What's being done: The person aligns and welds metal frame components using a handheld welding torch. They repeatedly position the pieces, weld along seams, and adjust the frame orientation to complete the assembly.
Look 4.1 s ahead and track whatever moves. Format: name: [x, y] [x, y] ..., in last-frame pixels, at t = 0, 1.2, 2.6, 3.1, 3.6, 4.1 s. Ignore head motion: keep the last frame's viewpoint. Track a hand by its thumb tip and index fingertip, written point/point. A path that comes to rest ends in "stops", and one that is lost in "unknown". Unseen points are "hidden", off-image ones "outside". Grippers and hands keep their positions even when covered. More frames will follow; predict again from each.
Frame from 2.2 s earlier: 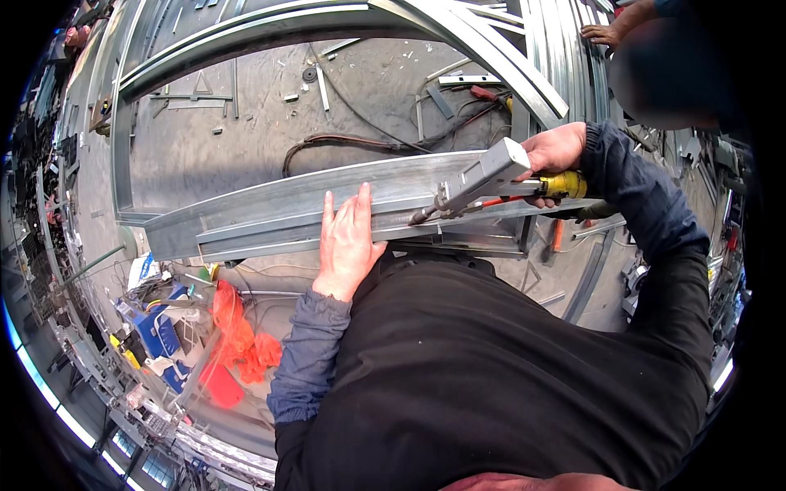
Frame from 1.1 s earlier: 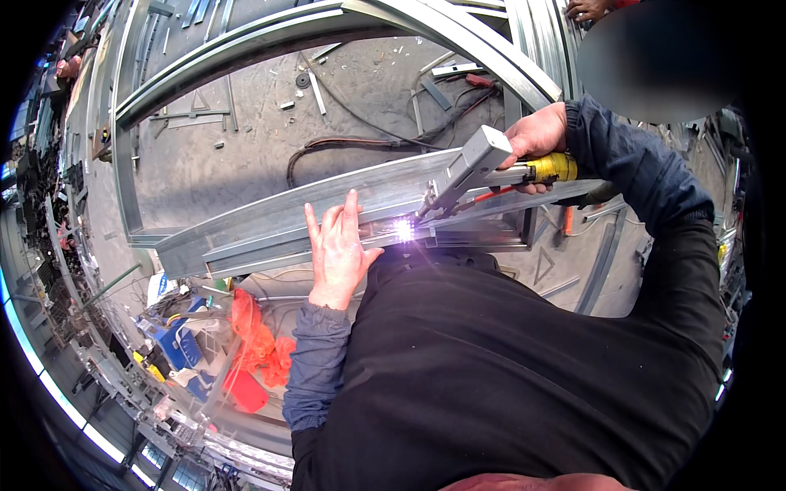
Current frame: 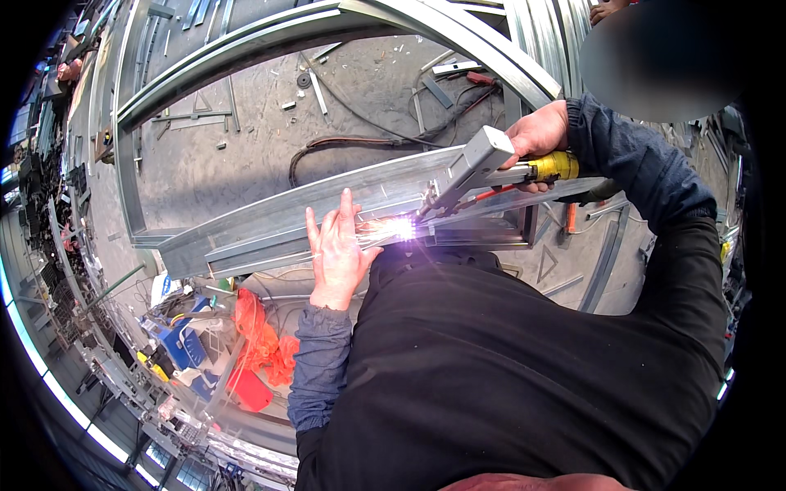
handheld welding torch: [473, 166] [511, 212] [483, 258] stops
short metal channel piece: [350, 226] [322, 235] [310, 232] stops
left hand: [375, 251]/[346, 189] [374, 248]/[346, 184] [357, 235]/[334, 178] [357, 237]/[337, 179] stops
right hand: [498, 162]/[493, 182] [541, 219]/[520, 214] [507, 267]/[495, 246] [511, 267]/[498, 248] stops

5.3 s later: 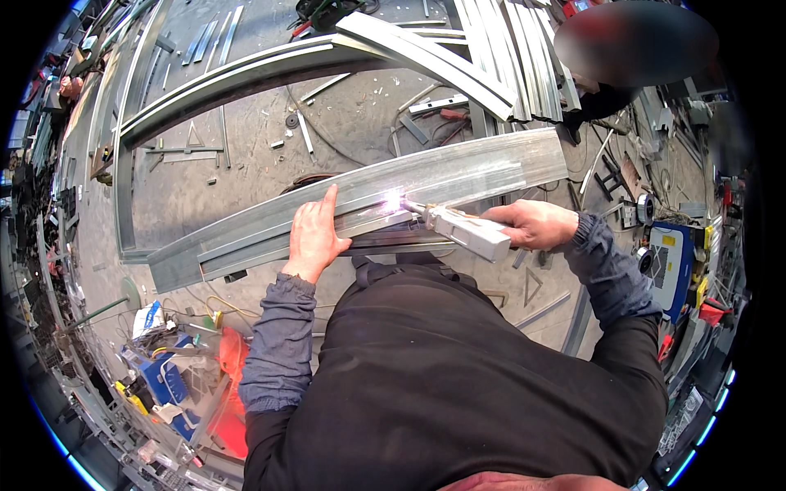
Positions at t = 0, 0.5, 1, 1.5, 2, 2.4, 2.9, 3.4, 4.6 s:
handheld welding torch: [473, 233] [479, 236] [470, 254] [474, 258] [479, 184] [425, 113] [429, 110] [431, 105] [458, 130]
left hand: [344, 240]/[334, 185] [349, 239]/[336, 196] [350, 238]/[341, 202] unknown
right hand: [497, 237]/[483, 226] [489, 252]/[471, 226] [485, 269]/[471, 238] [491, 272]/[473, 238] [493, 199]/[478, 183] [431, 112]/[431, 118] [422, 119]/[431, 116] [443, 125]/[438, 109] [474, 132]/[478, 124]

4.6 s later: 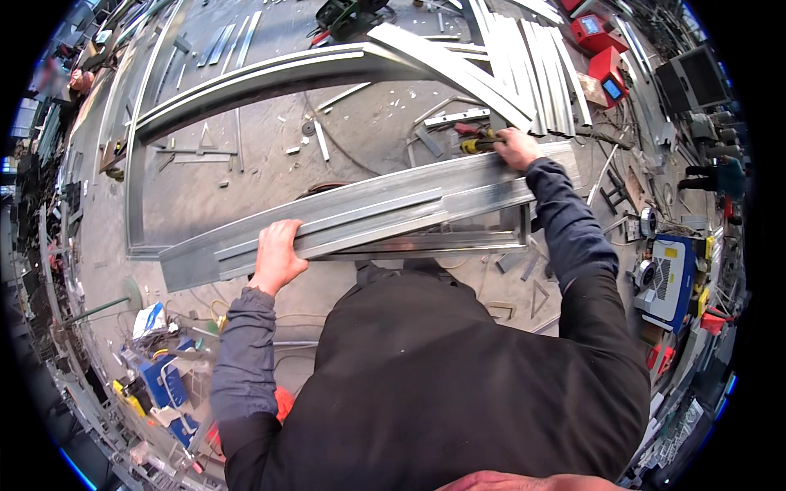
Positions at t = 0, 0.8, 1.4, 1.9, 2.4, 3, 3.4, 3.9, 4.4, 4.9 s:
short metal channel piece: [329, 226] [350, 235] [342, 230] [338, 216] [335, 210] [338, 205] [339, 210] [338, 207] [343, 207] [347, 204]
left hand: [300, 257]/[300, 224] [314, 263]/[322, 235] [310, 268]/[311, 219] [309, 232]/[302, 212] [321, 237]/[296, 200] [342, 231]/[309, 195] [345, 231]/[311, 201] [345, 226]/[311, 196] [350, 190]/[343, 191] [342, 191]/[337, 195]
right hand: [497, 144]/[500, 136] [398, 239]/[375, 213] [392, 228]/[370, 202] [370, 209]/[385, 198] [376, 221]/[377, 182] [362, 218]/[367, 170] [362, 214]/[371, 181] [362, 206]/[369, 175] [364, 198]/[369, 180] [423, 139]/[428, 127]

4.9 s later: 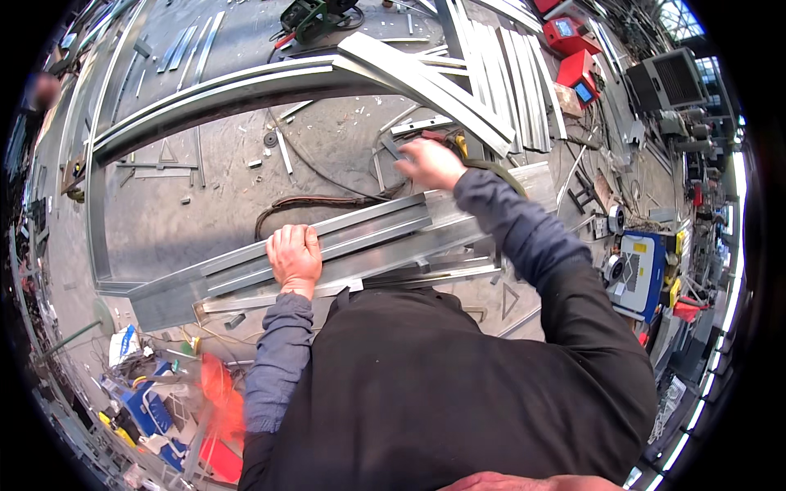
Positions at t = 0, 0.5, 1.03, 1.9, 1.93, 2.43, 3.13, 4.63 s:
handheld welding torch: [452, 147] [437, 166] [472, 138] [258, 179] [251, 186] [252, 306] stops
short metal channel piece: [319, 242] [310, 253] [311, 247] [307, 239] [308, 239] [316, 224] [311, 227] [309, 231]
left hand: [313, 229]/[307, 232] [324, 232]/[310, 231] [331, 229]/[312, 225] [358, 244]/[325, 213] [358, 243]/[325, 213] [343, 216]/[335, 206] [332, 219]/[332, 210] [335, 224]/[328, 220]
right hand: [396, 167]/[402, 152] [451, 176]/[454, 164] [504, 194]/[498, 181] [314, 235]/[282, 235] [297, 233]/[275, 244] [270, 326]/[266, 305] [277, 321]/[270, 293] [276, 321]/[277, 296]

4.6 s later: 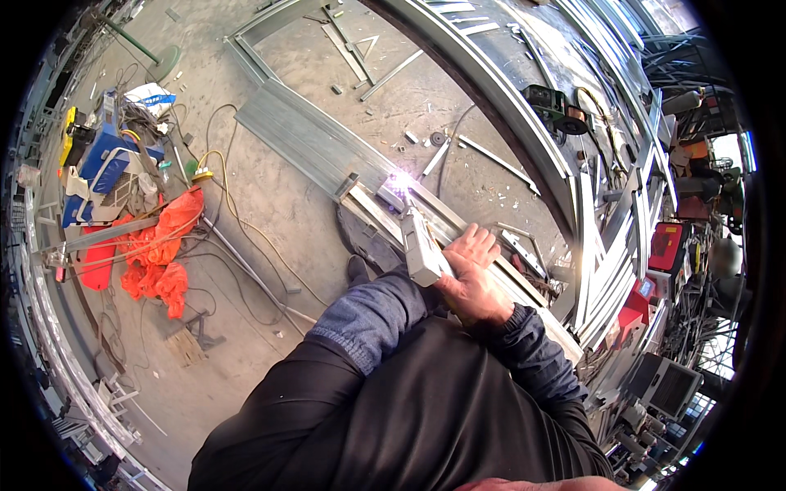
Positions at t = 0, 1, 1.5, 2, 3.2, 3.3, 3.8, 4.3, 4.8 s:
handheld welding torch: [421, 247] [421, 251] [422, 253] [423, 254] [493, 201] [481, 194] [464, 188] stops
left hand: [487, 258]/[486, 251] [483, 259]/[485, 250] [484, 260]/[486, 250] [483, 263]/[487, 250] [483, 290]/[488, 254] [484, 289]/[489, 254] [478, 294]/[491, 254] stops
right hand: [432, 277]/[435, 258] [433, 282]/[437, 262] [435, 285]/[438, 255] [437, 285]/[439, 258] [515, 216]/[504, 244] [505, 205]/[490, 234] [484, 197]/[475, 229] stops

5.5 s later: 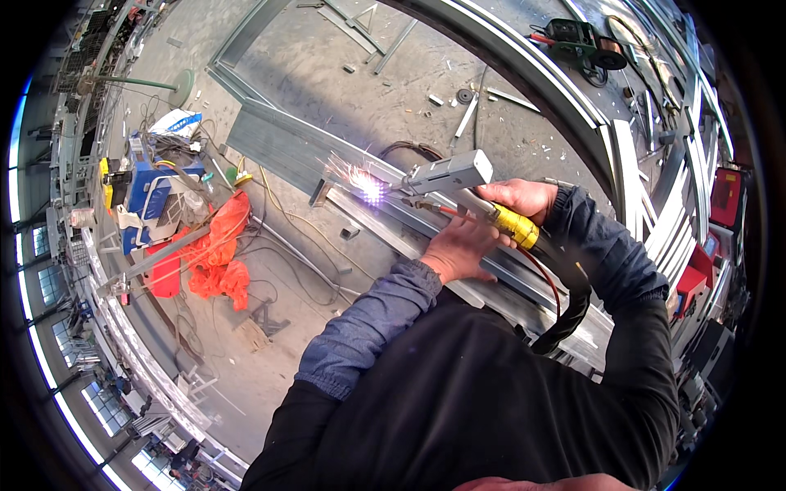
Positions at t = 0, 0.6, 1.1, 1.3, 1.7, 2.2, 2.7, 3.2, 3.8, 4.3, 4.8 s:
handheld welding torch: [451, 176] [454, 179] [521, 194] [563, 262] [515, 323] [485, 312] [483, 310] [484, 308] [487, 311] stops
left hand: [491, 279]/[499, 237] [489, 279]/[496, 236] [490, 273]/[498, 226] [487, 269]/[495, 219] [452, 242]/[466, 202] [442, 231]/[463, 190] [442, 231]/[465, 189] [441, 232]/[469, 187] [434, 237]/[445, 180] [428, 257]/[426, 227] [429, 256]/[422, 220]
right hand: [476, 184]/[468, 219] [480, 190]/[467, 222] [543, 221]/[514, 249] [579, 300]/[551, 300] [521, 352]/[520, 321] [495, 342]/[502, 311] [492, 339]/[498, 309] [492, 338]/[499, 307] [495, 340]/[501, 309] stops

